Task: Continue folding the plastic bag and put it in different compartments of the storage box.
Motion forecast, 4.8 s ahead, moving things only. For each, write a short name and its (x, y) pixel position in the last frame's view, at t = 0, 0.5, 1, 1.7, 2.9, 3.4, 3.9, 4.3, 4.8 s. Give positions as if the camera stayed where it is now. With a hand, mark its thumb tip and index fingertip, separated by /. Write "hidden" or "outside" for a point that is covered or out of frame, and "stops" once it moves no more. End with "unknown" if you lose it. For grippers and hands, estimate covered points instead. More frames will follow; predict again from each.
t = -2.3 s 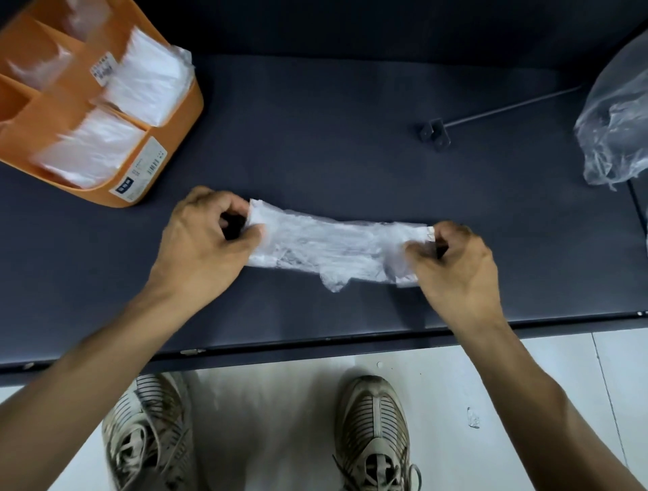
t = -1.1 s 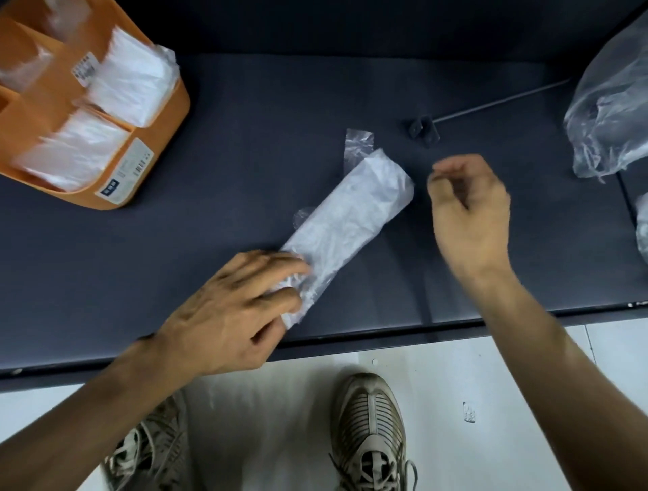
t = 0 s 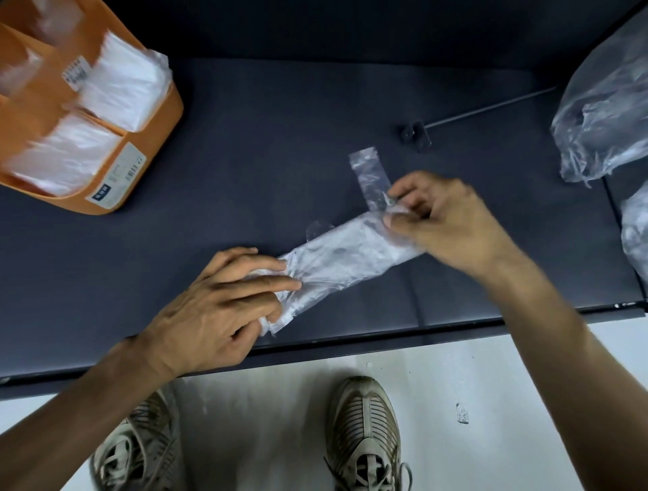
translucent plastic bag: (342, 257) (348, 256) (343, 259) (334, 234) (324, 236) (331, 232) (328, 240) (331, 234) (317, 217)
left hand: (259, 306)/(270, 322) (258, 308)/(271, 325) (258, 308)/(276, 318) (328, 309)/(337, 304) (304, 264)/(307, 240) (309, 263)/(310, 246) (331, 264)/(331, 221) (321, 238)/(324, 194) (298, 214)/(298, 208)
right hand: (389, 217)/(389, 203) (369, 171)/(368, 166) (413, 253)/(388, 234) (330, 329)/(337, 285) (341, 253)/(346, 220) (342, 274)/(338, 241) (346, 261)/(340, 252) (354, 233)/(350, 220) (316, 220)/(318, 220)

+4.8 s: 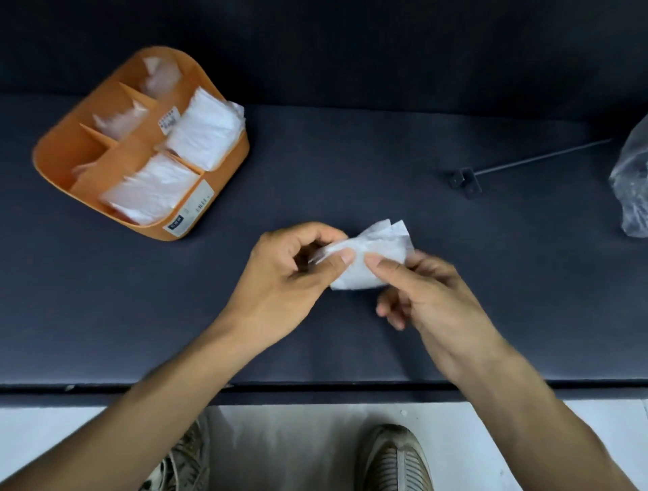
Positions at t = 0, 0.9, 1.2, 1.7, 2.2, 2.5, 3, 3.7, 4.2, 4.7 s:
translucent plastic bag: (367, 256) (253, 177) (298, 147) (245, 172) (251, 179) (151, 149) stops
translucent plastic bag: (632, 182) (632, 182) (632, 182) (632, 182) (632, 182) (632, 182) (632, 182) outside outside (412, 254)
orange compartment storage box: (145, 142) (145, 142) (337, 200) (345, 205) (334, 202) (238, 170) (196, 139) stops
left hand: (350, 254)/(351, 248) (287, 258)/(282, 233) (292, 219)/(274, 184) (279, 218)/(277, 218) (279, 222)/(275, 214) (197, 192)/(181, 181) (379, 288)/(375, 253) (429, 289)/(428, 235) (421, 301)/(444, 236) (323, 256)/(336, 227)
right hand: (366, 260)/(368, 259) (372, 220)/(359, 208) (381, 191)/(378, 178) (280, 187)/(274, 192) (282, 209)/(270, 191) (329, 227)/(304, 190) (487, 272)/(483, 236) (577, 247)/(582, 231) (409, 325)/(397, 309) (430, 241)/(435, 215)

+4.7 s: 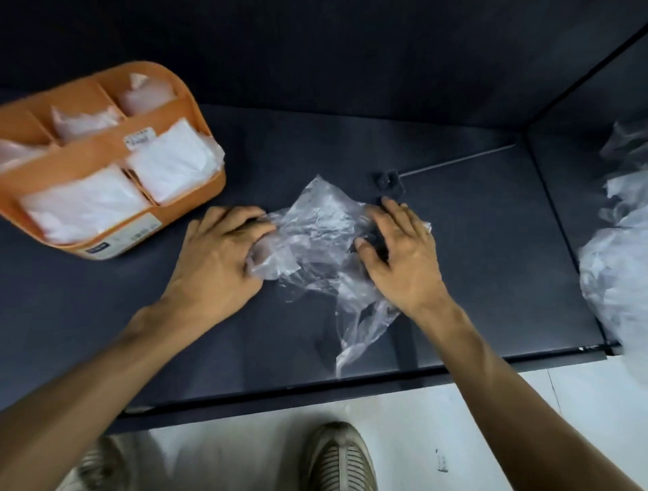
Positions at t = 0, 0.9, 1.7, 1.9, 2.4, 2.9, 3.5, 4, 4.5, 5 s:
translucent plastic bag: (329, 258) (276, 293) (272, 330) (270, 333) (279, 331) (295, 319) (338, 292) (347, 314) (361, 276) (352, 260)
left hand: (255, 263)/(268, 232) (224, 250)/(224, 223) (152, 286)/(135, 228) (150, 269)/(163, 247) (160, 268)/(144, 261) (144, 260)/(153, 267) (174, 230)/(171, 232) (259, 371)/(247, 380) (272, 380)/(264, 361) (237, 343)/(255, 335)
right hand: (360, 243)/(366, 217) (376, 254)/(374, 277) (338, 251)/(328, 255) (354, 247)/(338, 251) (349, 243)/(337, 248) (393, 224)/(389, 232) (432, 199)/(426, 205) (429, 316)/(430, 338) (440, 279)/(447, 287) (447, 252)/(458, 257)

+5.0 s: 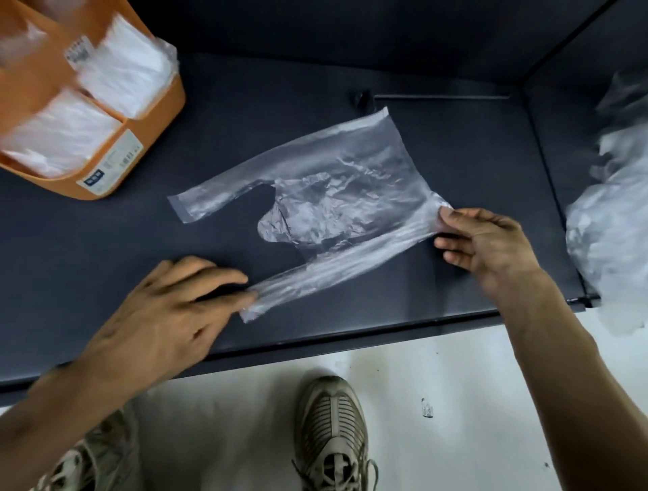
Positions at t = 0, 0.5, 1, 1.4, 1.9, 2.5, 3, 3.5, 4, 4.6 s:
translucent plastic bag: (339, 202) (333, 212) (357, 203) (355, 199) (351, 203) (319, 237) (305, 230) (298, 233) (307, 229) (281, 224)
left hand: (228, 300)/(246, 293) (277, 311)/(277, 277) (216, 261)/(225, 229) (214, 268)/(215, 246) (224, 242)/(211, 205) (274, 260)/(243, 184) (284, 338)/(279, 261) (237, 301)/(246, 296) (225, 259)/(224, 266) (223, 257)/(180, 205)
right hand: (439, 208)/(449, 214) (440, 230)/(446, 227) (412, 253)/(417, 210) (403, 262)/(408, 259) (361, 283)/(363, 270) (271, 341)/(294, 277) (329, 296)/(350, 243) (346, 324)/(356, 275) (381, 250)/(380, 273) (378, 258)/(390, 243)

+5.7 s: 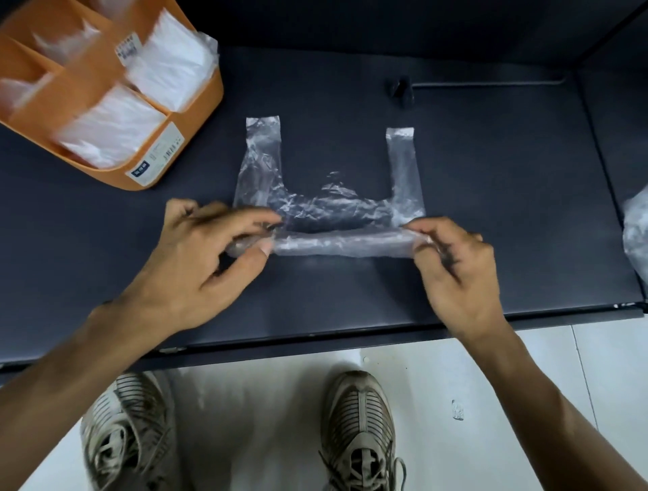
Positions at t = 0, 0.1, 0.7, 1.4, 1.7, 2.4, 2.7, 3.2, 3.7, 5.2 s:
translucent plastic bag: (332, 225) (337, 233) (325, 222) (327, 225) (327, 252) (314, 237) (308, 238) (307, 247) (329, 221) (319, 217)
left hand: (274, 246)/(278, 216) (278, 244)/(274, 204) (268, 218)/(242, 166) (261, 230)/(267, 197) (273, 263)/(269, 231) (251, 221)/(229, 189) (244, 213)/(237, 211) (256, 212)/(244, 205) (262, 281)/(295, 262) (317, 251)/(315, 230)
right hand: (418, 239)/(404, 227) (420, 228)/(413, 215) (411, 213)/(425, 199) (379, 271)/(383, 225) (411, 263)/(403, 237) (390, 232)/(401, 207) (385, 229)/(395, 214) (385, 242)/(399, 240) (428, 217)/(384, 192) (336, 259)/(337, 228)

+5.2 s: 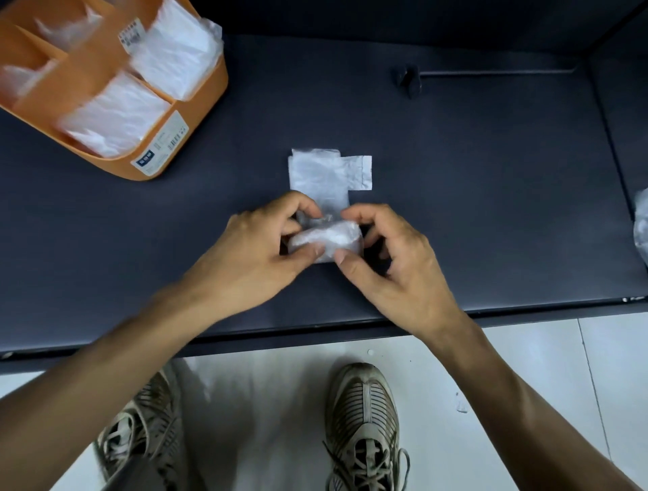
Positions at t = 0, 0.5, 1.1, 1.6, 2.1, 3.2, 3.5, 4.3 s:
translucent plastic bag: (325, 208) (332, 212) (335, 213) (332, 215) (342, 198) (357, 138) (260, 157) (186, 146)
orange compartment storage box: (108, 69) (108, 69) (108, 69) (108, 69) (100, 45) (269, 129) (264, 120) (194, 100)
left hand: (323, 242)/(321, 221) (322, 245)/(321, 232) (326, 228)/(341, 205) (327, 212)/(324, 197) (197, 138)/(179, 111) (204, 144)/(201, 117) (191, 139)/(194, 111) (186, 185)/(167, 176)
right hand: (341, 250)/(343, 219) (344, 253)/(343, 215) (357, 248)/(342, 230) (352, 203)/(345, 188) (349, 196)/(352, 201) (374, 147)/(377, 140) (279, 155)/(288, 137) (266, 213)/(238, 165)

